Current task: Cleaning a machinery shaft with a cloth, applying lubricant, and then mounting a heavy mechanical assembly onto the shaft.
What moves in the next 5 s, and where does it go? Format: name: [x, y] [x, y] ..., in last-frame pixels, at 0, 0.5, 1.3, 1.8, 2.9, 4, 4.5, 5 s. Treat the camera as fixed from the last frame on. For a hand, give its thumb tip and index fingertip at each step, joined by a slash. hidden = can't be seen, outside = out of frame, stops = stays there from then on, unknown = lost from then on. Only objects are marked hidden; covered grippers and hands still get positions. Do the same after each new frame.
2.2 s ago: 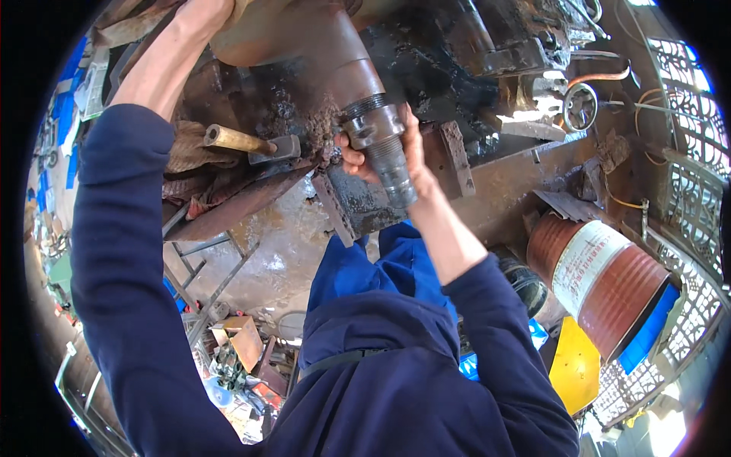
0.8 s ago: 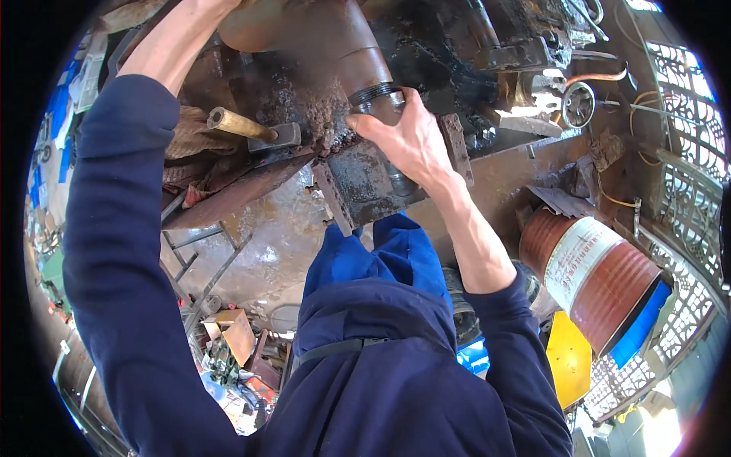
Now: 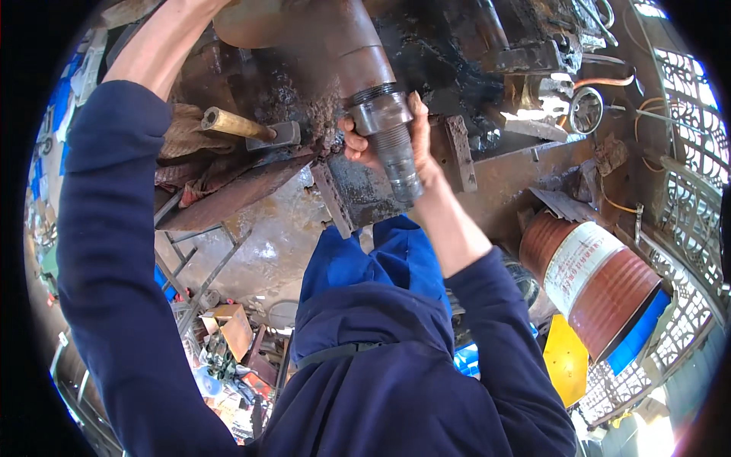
right hand: [412, 93]/[349, 106] [395, 94]/[353, 108] [401, 90]/[361, 100] [405, 88]/[349, 105] [407, 88]/[349, 103] [409, 84]/[341, 106] [414, 84]/[340, 104] [404, 90]/[343, 103]

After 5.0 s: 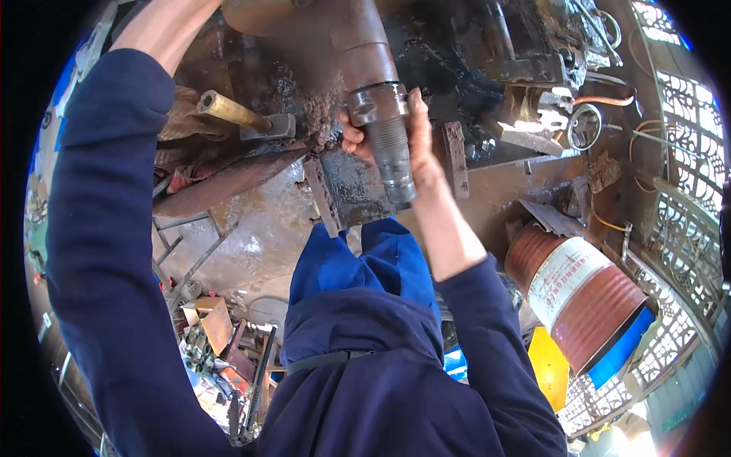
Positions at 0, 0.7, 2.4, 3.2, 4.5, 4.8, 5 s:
steel shaft collar nut: [377, 104] [370, 103] [411, 104] stops
left hand: outside outside outside [488, 244]/[473, 245] [502, 238]/[495, 232] [501, 234]/[490, 228] [480, 212]/[469, 198]
right hand: [409, 90]/[346, 98] [413, 82]/[348, 98] [533, 192]/[524, 188] [509, 136]/[509, 132] [602, 139]/[585, 118] [596, 133]/[587, 128] [610, 147]/[608, 143]

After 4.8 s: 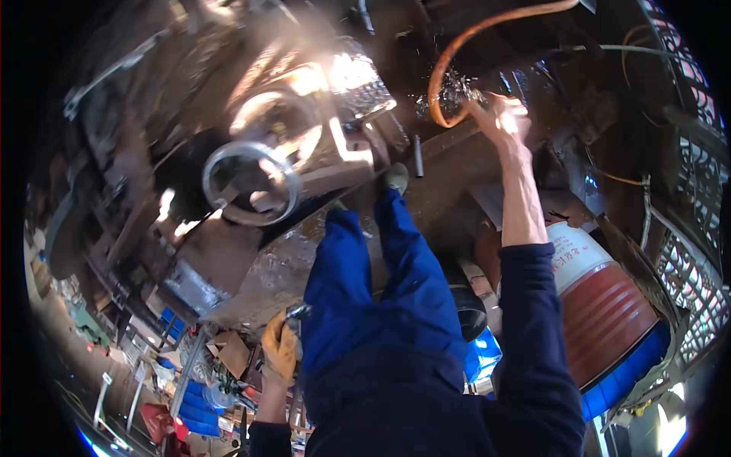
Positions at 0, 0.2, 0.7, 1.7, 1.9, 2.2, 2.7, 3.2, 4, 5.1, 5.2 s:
heavy metal housing with handwheel: [286, 114] [286, 114] [267, 109] [279, 156] [279, 157] [280, 167] [293, 147] [290, 147] [305, 170] [313, 200] [309, 202]
left hand: [285, 329]/[289, 315] [260, 309]/[254, 293] [240, 152]/[245, 144] [283, 252]/[283, 251] [292, 267]/[291, 265] [301, 283]/[300, 280] [309, 281]/[305, 281] [313, 286]/[308, 283] [336, 317]/[328, 299] [235, 191]/[247, 167] [234, 194]/[242, 168]
right hand: [479, 83]/[474, 77] [515, 99]/[517, 91] [280, 126]/[293, 136] [323, 241]/[322, 236] [333, 253]/[333, 241] [375, 219]/[375, 209] [366, 158]/[382, 166] [271, 94]/[279, 81] [257, 145]/[276, 107] [368, 172]/[371, 176] [366, 169]/[366, 171]

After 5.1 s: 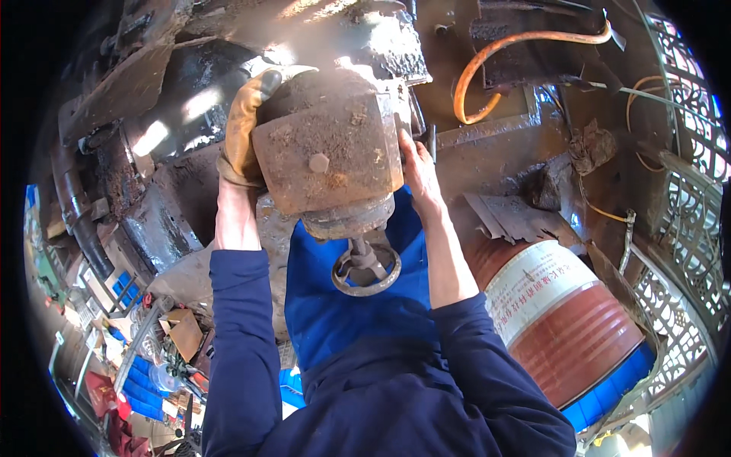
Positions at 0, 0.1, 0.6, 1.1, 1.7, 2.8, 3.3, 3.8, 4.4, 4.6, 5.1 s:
heavy metal housing with handwheel: [329, 151] [324, 152] [388, 166] [382, 181] [385, 195] [301, 293] [235, 313] [202, 321] [177, 312] [180, 308] [180, 317]
left hand: [263, 89]/[286, 70] [261, 93]/[281, 70] [319, 91]/[338, 92] [339, 102]/[351, 89] [343, 99]/[351, 101] [155, 302]/[168, 259] [113, 324]/[126, 303] [123, 312]/[130, 287] [104, 289]/[117, 268] [109, 285]/[118, 264] [123, 311]/[132, 284]
right hand: [403, 132]/[397, 143] [402, 127]/[393, 136] [431, 192]/[422, 177] [420, 197]/[413, 175] [424, 204]/[413, 191] [331, 219]/[322, 209] [279, 229]/[278, 221] [216, 248]/[236, 237] [202, 248]/[222, 240] [209, 245]/[229, 237] [199, 260]/[215, 252]

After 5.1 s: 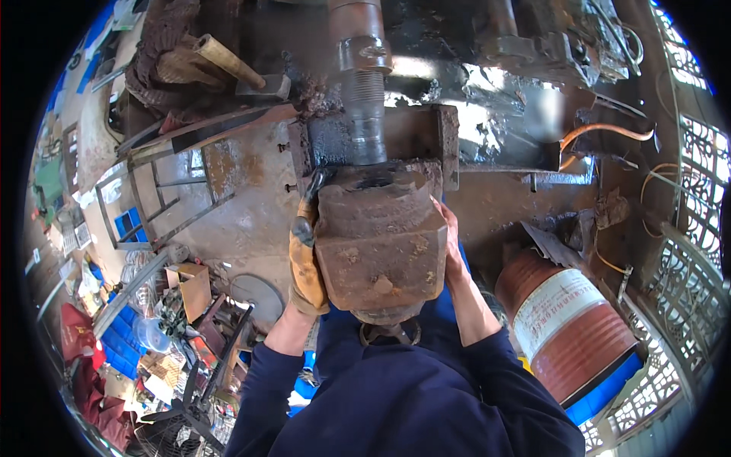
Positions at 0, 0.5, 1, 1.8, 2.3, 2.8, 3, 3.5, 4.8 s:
heavy metal housing with handwheel: [380, 251] [392, 244] [386, 244] [368, 239] [370, 227] [386, 196] [379, 199] [378, 209] [402, 205]
left hand: [295, 224]/[316, 196] [308, 215]/[320, 178] [324, 245]/[316, 188] [323, 265]/[300, 227] [324, 240]/[304, 204] [339, 228]/[319, 201] [344, 231]/[314, 202] [329, 252]/[312, 215] unknown
right hand: [428, 200]/[416, 201] [432, 198]/[419, 202] [437, 199]/[423, 200] [436, 208]/[437, 194] [429, 239]/[433, 203] [453, 215]/[444, 193] [449, 220]/[438, 199] [440, 249]/[442, 202] [453, 259]/[460, 234]

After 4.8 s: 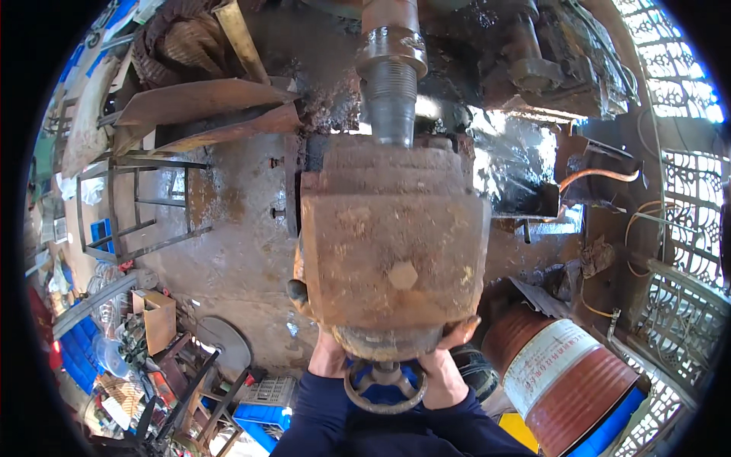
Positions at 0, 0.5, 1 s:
heavy metal housing with handwheel: [394, 251] [392, 267] [376, 230]
right hand: [452, 311]/[459, 283] [389, 380]/[401, 333] [450, 281]/[441, 234]

